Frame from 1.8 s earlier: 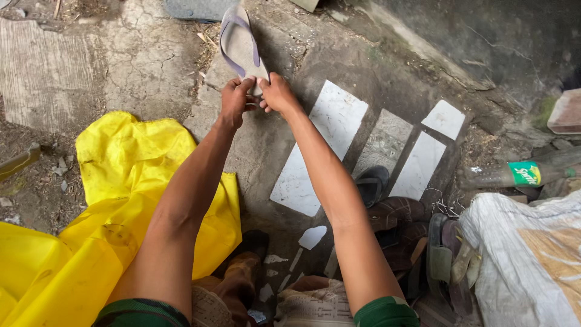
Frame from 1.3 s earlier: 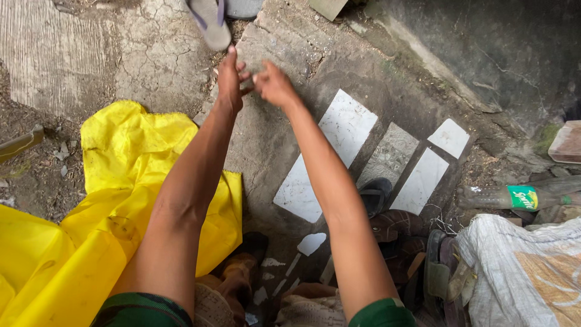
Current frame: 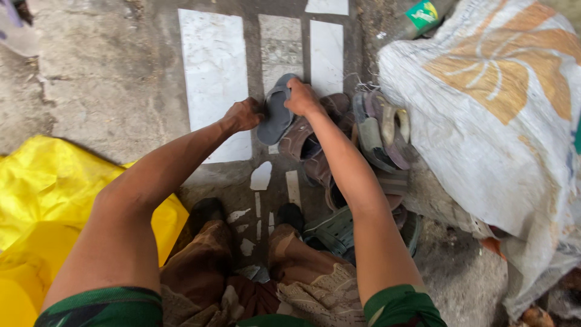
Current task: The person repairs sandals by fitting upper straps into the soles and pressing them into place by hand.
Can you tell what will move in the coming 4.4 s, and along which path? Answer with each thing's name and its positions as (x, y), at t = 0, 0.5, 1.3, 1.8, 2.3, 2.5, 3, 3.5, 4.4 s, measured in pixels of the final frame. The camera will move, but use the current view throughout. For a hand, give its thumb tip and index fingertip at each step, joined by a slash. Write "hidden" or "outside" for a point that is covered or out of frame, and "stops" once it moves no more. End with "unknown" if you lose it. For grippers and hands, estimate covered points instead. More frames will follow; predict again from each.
gray flip-flop: (277, 110) (227, 66) (61, 10) outside (37, 37) stops
mauve sandal with cream strap: (391, 129) (391, 129) (391, 129) (391, 129) (391, 129) (391, 129) (391, 129) (398, 138) (375, 98)
left hand: (262, 116)/(264, 111) (226, 82)/(228, 88) (65, 30)/(76, 33) (37, 35)/(19, 28) (58, 41)/(55, 35) (105, 32)/(105, 27) (282, 98)/(280, 90) (332, 134)/(335, 117) (322, 106)/(324, 100)
right hand: (287, 101)/(290, 83) (232, 52)/(230, 37) (102, 35)/(110, 43) (52, 26)/(48, 22) (92, 48)/(88, 38) (141, 41)/(132, 39) (302, 90)/(299, 80) (345, 112)/(347, 104) (377, 107)/(395, 95)

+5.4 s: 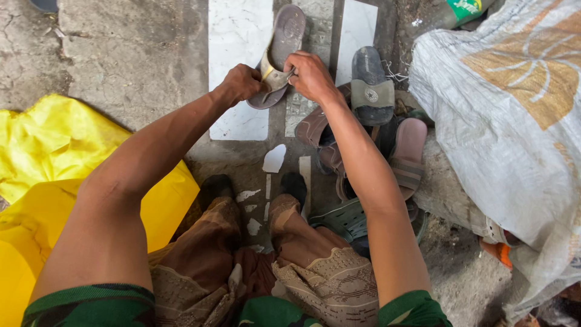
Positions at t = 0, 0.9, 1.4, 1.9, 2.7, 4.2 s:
mauve sandal with cream strap: (278, 56) (277, 48) (274, 43) (225, 22) outside (39, 6)
left hand: (268, 90)/(263, 83) (269, 70)/(270, 73) (273, 65)/(268, 69) (251, 55)/(239, 60) (66, 7)/(48, 9) (191, 15)/outside
right hand: (290, 80)/(289, 71) (279, 82)/(285, 74) (283, 73)/(286, 65) (259, 56)/(266, 52) (102, 43)/(100, 15) (214, 54)/(203, 41)

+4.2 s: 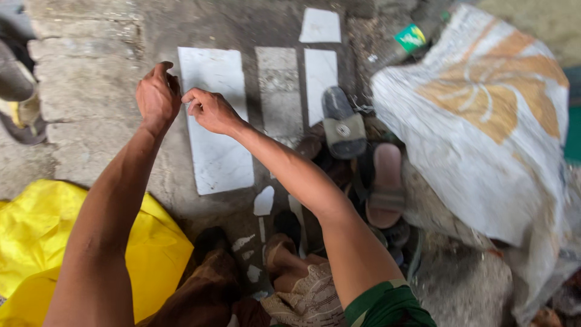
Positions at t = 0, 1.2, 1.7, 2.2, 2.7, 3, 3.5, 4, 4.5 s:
dark slide sandal with olive star-logo strap: (343, 124) (344, 127) (341, 115) (296, 112) (278, 118) (284, 126) (265, 121) (205, 82) (185, 76)
left hand: (172, 78)/(169, 66) (322, 139)/(315, 121) (325, 128)/(304, 110) (295, 139)/(282, 104) (288, 125)/(283, 119) (290, 137)/(285, 129) (268, 130)/(268, 120) (212, 83)/(209, 85) (174, 60)/(187, 78)
right hand: (197, 109)/(186, 99) (348, 137)/(362, 126) (335, 111)/(352, 97) (299, 121)/(309, 99) (293, 122)/(301, 102) (301, 109)/(295, 104) (274, 125)/(270, 96) (220, 86)/(215, 67) (204, 78)/(196, 61)

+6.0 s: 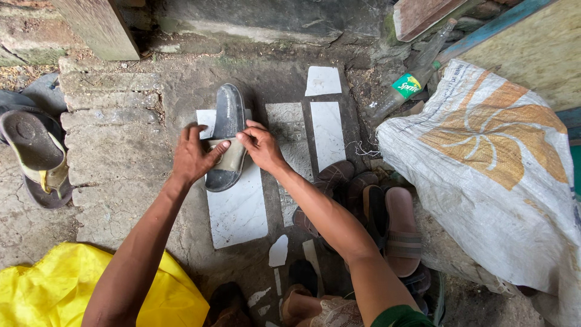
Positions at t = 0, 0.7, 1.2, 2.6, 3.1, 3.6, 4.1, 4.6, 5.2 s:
dark slide sandal with olive star-logo strap: (227, 138) (237, 149) (242, 173) (242, 160) (242, 148) (263, 140) (265, 143) (252, 140) (257, 152)
left hand: (228, 145)/(203, 127) (231, 148)/(219, 141) (245, 162)/(227, 159) (237, 155)/(230, 149) (233, 149)/(225, 139) (245, 157)/(231, 131) (242, 156)/(231, 127) (224, 132)/(229, 146) (250, 145)/(243, 140)
right hand: (237, 137)/(239, 137) (262, 136)/(278, 108) (280, 147)/(292, 122) (260, 176)/(255, 157) (270, 156)/(276, 129) (290, 146)/(285, 135) (291, 144)/(278, 134) (287, 151)/(288, 140) (262, 171)/(269, 148)

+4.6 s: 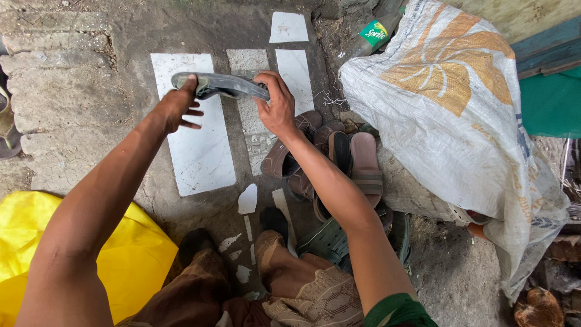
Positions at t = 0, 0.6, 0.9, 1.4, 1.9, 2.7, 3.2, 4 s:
dark slide sandal with olive star-logo strap: (221, 85) (227, 99) (230, 103) (236, 108) (236, 113) (231, 126) (225, 130) (231, 107)
left hand: (191, 78)/(198, 96) (219, 90)/(212, 87) (224, 93)/(220, 87) (233, 109)/(227, 81) (233, 122)/(238, 97) (235, 101)/(223, 91) (238, 120)/(224, 109) (230, 105)/(219, 90)
right hand: (258, 95)/(258, 82) (234, 117)/(239, 94) (240, 99)/(243, 95) (241, 91)/(253, 67) (240, 87)/(256, 56) (242, 83)/(248, 77) (239, 88)/(242, 81) (224, 97)/(254, 57)

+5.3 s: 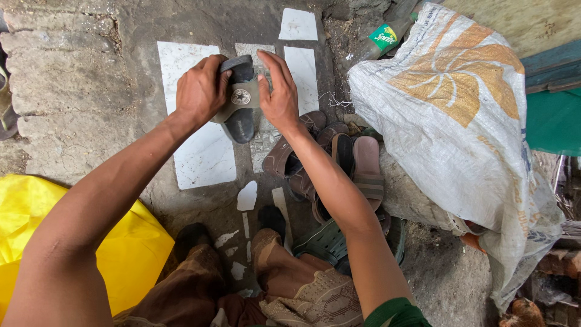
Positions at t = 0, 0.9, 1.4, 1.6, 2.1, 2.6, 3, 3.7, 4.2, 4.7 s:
dark slide sandal with olive star-logo strap: (238, 100) (244, 91) (233, 85) (234, 84) (230, 81) (227, 75) (224, 72) stops
left hand: (227, 71)/(223, 62) (234, 88)/(228, 79) (235, 85)/(227, 94) (233, 81)/(225, 93) (226, 72)/(225, 82) (230, 75)/(222, 83) (227, 72)/(219, 82) (225, 70)/(217, 78) stops
right hand: (262, 78)/(262, 55) (247, 101)/(252, 86) (240, 105)/(245, 84) (246, 108)/(254, 68) (253, 92)/(257, 64) (244, 96)/(250, 60) (244, 100)/(257, 60) (251, 85)/(259, 55) (236, 102)/(237, 68) (246, 99)/(246, 71)

